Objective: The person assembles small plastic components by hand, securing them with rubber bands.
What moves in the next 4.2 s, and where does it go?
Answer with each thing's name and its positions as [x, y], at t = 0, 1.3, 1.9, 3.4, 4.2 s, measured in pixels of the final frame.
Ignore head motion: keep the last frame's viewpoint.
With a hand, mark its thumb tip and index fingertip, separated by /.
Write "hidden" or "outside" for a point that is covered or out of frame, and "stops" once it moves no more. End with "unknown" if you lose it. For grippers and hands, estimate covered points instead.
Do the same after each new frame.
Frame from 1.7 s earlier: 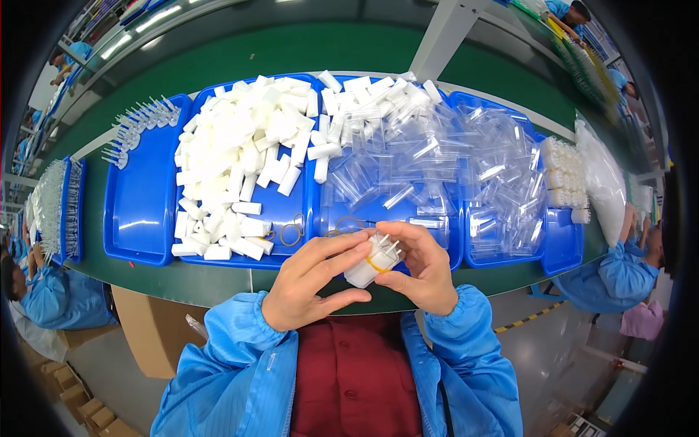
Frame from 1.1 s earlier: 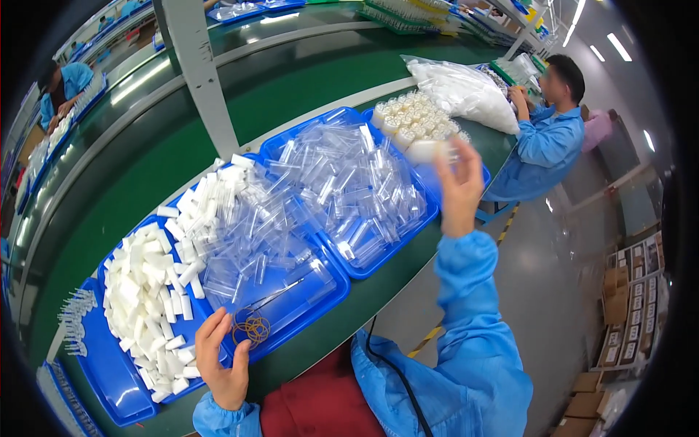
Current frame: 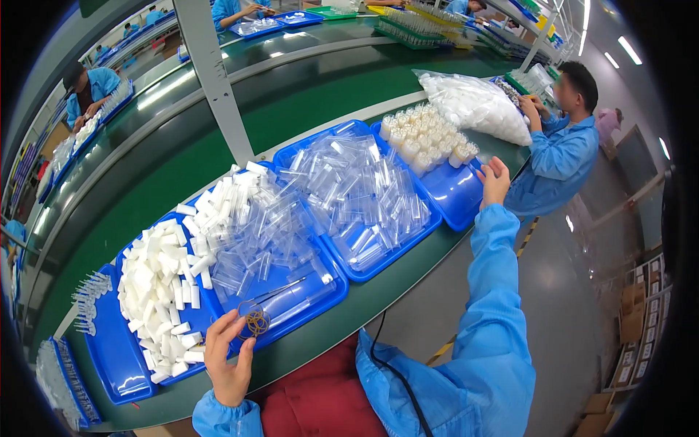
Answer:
clear plastic pronged holder: hidden hidden [100, 328] [163, 298] [187, 329]
white foam piece: hidden hidden hidden [195, 313] [205, 276]
left hand: [252, 341]/[243, 322] [97, 320]/[95, 317] [116, 335]/[109, 326] [174, 305]/[161, 298] [195, 349]/[179, 334]
right hand: [484, 165]/[492, 156] [254, 276]/[242, 268] [231, 294]/[219, 288] [207, 318]/[193, 312] [201, 258]/[200, 274]

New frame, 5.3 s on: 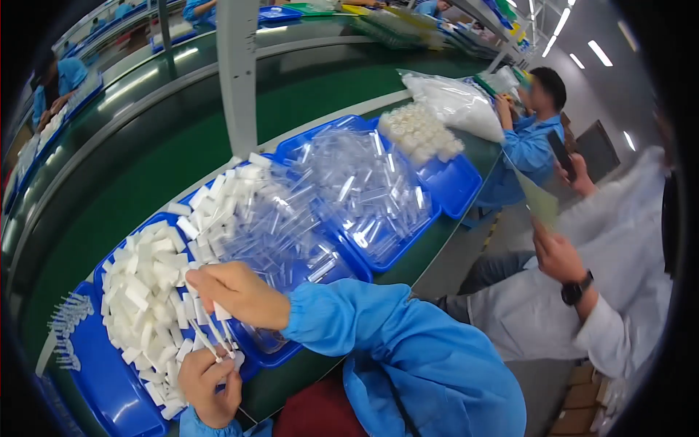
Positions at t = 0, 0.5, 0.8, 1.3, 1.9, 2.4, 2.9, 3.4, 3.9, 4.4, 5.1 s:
clear plastic pronged holder: [222, 347] [209, 340] [215, 342] [206, 338] [199, 339] [194, 336] [191, 333] [150, 318] [143, 331] [156, 322] [241, 329]
white foam piece: [221, 309] [204, 306] [209, 303] [210, 318] [209, 334] [207, 336] [202, 337] [151, 308] hidden hidden [243, 319]
white foam piece: hidden hidden hidden hidden hidden hidden hidden hidden hidden [194, 309] [237, 266]
left hand: [235, 368]/[229, 363] [221, 357]/[213, 354] [227, 359]/[219, 355] [223, 354]/[215, 352] [210, 353]/[201, 350] [208, 350]/[196, 344] [201, 352]/[190, 342] [169, 332]/[148, 327] [156, 342]/[137, 334] [168, 339]/[152, 329] [250, 351]/[242, 340]
right hand: [202, 269]/[214, 294] [193, 286]/[179, 279] [201, 288]/[187, 276] [203, 304]/[184, 290] [204, 322]/[182, 302] [197, 315]/[179, 300] [197, 314]/[179, 303] [220, 282]/[207, 275] [212, 325]/[206, 319] [203, 312]/[189, 301] [235, 250]/[227, 238]

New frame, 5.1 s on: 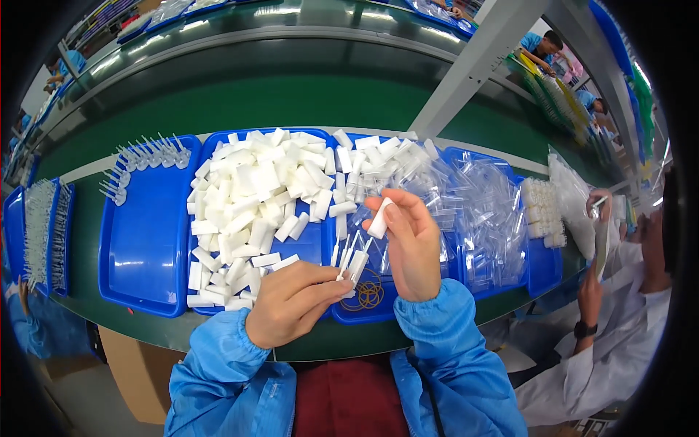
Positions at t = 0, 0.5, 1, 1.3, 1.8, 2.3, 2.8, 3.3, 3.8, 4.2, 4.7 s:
clear plastic pronged holder: [348, 273] [345, 262] [325, 254] [261, 217] [273, 223] [339, 260] [339, 257] [333, 254] [308, 251] [300, 242] [248, 217]
white foam piece: [380, 219] [364, 246] [335, 246] [267, 206] hidden hidden hidden hidden hidden hidden hidden
white foam piece: hidden hidden hidden [288, 264] [295, 278] [368, 213] [370, 218] [349, 248] [315, 254] hidden hidden
left hand: [338, 296]/[347, 283] [335, 286]/[342, 271] [315, 277]/[318, 263] [268, 238]/[255, 218] [273, 239]/[276, 218] [319, 294]/[351, 276] [323, 292]/[351, 274] [318, 288]/[345, 267] [293, 261]/[289, 248] [282, 262]/[269, 245] [250, 235]/[231, 223]
right hand: [391, 205]/[383, 191] [373, 232]/[372, 217] [354, 249]/[352, 228] [306, 255]/[294, 245] [305, 276]/[296, 263] [375, 202]/[368, 188] [376, 199]/[368, 192] [351, 222]/[355, 218] [328, 247]/[333, 238] [324, 220]/[319, 210] [289, 269]/[279, 257]

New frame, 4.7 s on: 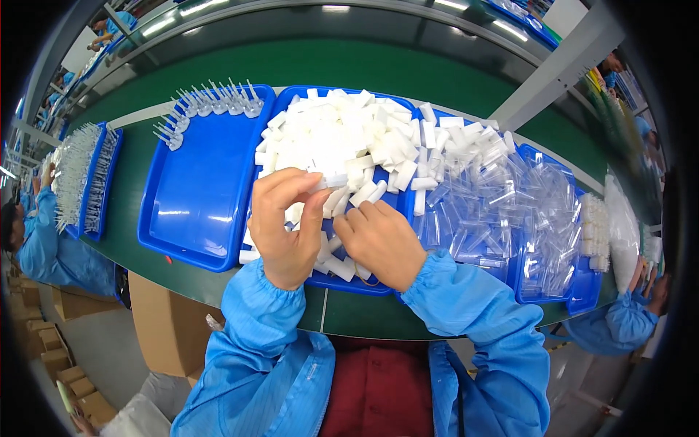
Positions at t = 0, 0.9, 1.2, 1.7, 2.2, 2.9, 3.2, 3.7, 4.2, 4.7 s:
clear plastic pronged holder: [330, 173] [410, 234] [410, 236] [411, 222] [426, 218] [441, 222] [418, 231] [334, 165] [340, 169] [407, 230]
white foam piece: hidden [454, 190] [451, 192] [427, 222] [435, 229] [434, 233] [433, 235] hidden hidden hidden
white foam piece: hidden hidden hidden hidden hidden hidden hidden [336, 241] [344, 233] [467, 187]
left hand: [327, 193]/[312, 176] [395, 271]/[418, 257] [395, 275]/[419, 259] [399, 261]/[420, 245] [400, 245]/[415, 233] [412, 262]/[426, 247] [391, 268]/[407, 251] [327, 189]/[323, 179] [333, 190]/[331, 178] [388, 256]/[396, 249]
right hand: [354, 237]/[346, 223] [463, 177]/[449, 160] [458, 178]/[446, 163] [435, 203]/[431, 193] [454, 210]/[447, 200] [458, 231]/[466, 209] [426, 251]/[437, 220] [379, 238]/[362, 227] [371, 237]/[366, 228] [461, 197]/[465, 167]

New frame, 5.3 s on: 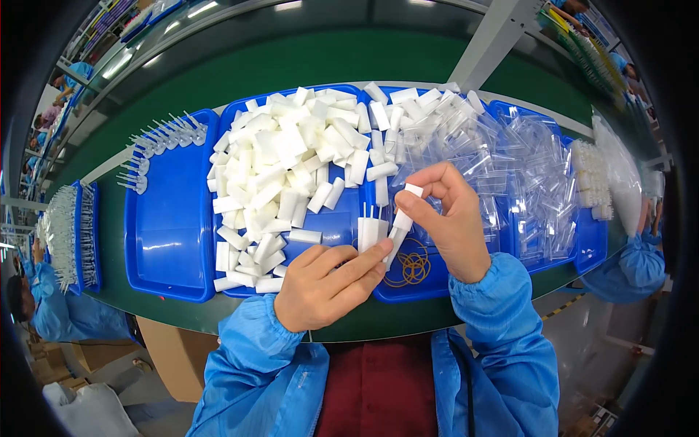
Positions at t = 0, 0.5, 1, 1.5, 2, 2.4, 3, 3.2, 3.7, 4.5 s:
clear plastic pronged holder: [379, 240] [379, 242] [369, 230] [371, 235] [385, 238] [385, 240] [379, 243] [379, 241] [351, 221] [369, 211]
white foam piece: [406, 208] [400, 233] [384, 240] [381, 247] hidden hidden hidden hidden hidden hidden
left hand: [370, 275]/[374, 267] [374, 275]/[378, 271] [358, 268]/[369, 256] [365, 271]/[355, 251] [370, 270]/[373, 248] [368, 270]/[379, 251] [375, 281]/[379, 252] [372, 275]/[384, 261] [349, 248]/[354, 226] [366, 236]/[364, 211]
right hand: [398, 199]/[409, 183] [397, 200]/[410, 203] [382, 212]/[393, 215] [383, 226]/[400, 222] [406, 262]/[411, 229] [405, 269]/[404, 254] [401, 274]/[403, 267] [403, 268]/[409, 258] [430, 239]/[434, 230] [417, 228]/[417, 212]

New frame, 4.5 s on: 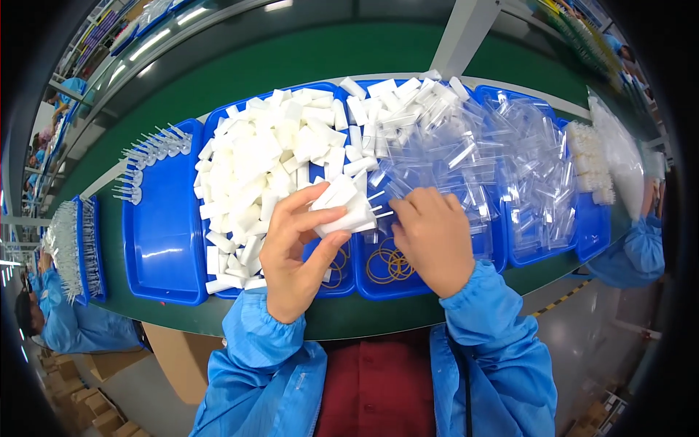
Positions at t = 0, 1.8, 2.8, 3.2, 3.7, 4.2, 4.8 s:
clear plastic pronged holder: [345, 210] [361, 233] [357, 231] [362, 229] [389, 241] [395, 245] [379, 242]
clear plastic sleeve: hidden [403, 243] [396, 236] [402, 238] [401, 254] [403, 255] [384, 255]
left hand: [344, 235]/[339, 210] [367, 254]/[365, 235] [367, 253]/[363, 228] [367, 254]/[371, 227] [368, 271]/[390, 250] [374, 274]/[388, 245] [377, 273]/[382, 243]
right hand: [402, 224]/[401, 207] [394, 253]/[426, 230] [391, 246]/[412, 219] [396, 241]/[418, 216] [415, 254]/[433, 230] [410, 262]/[416, 222] [414, 258]/[416, 230]

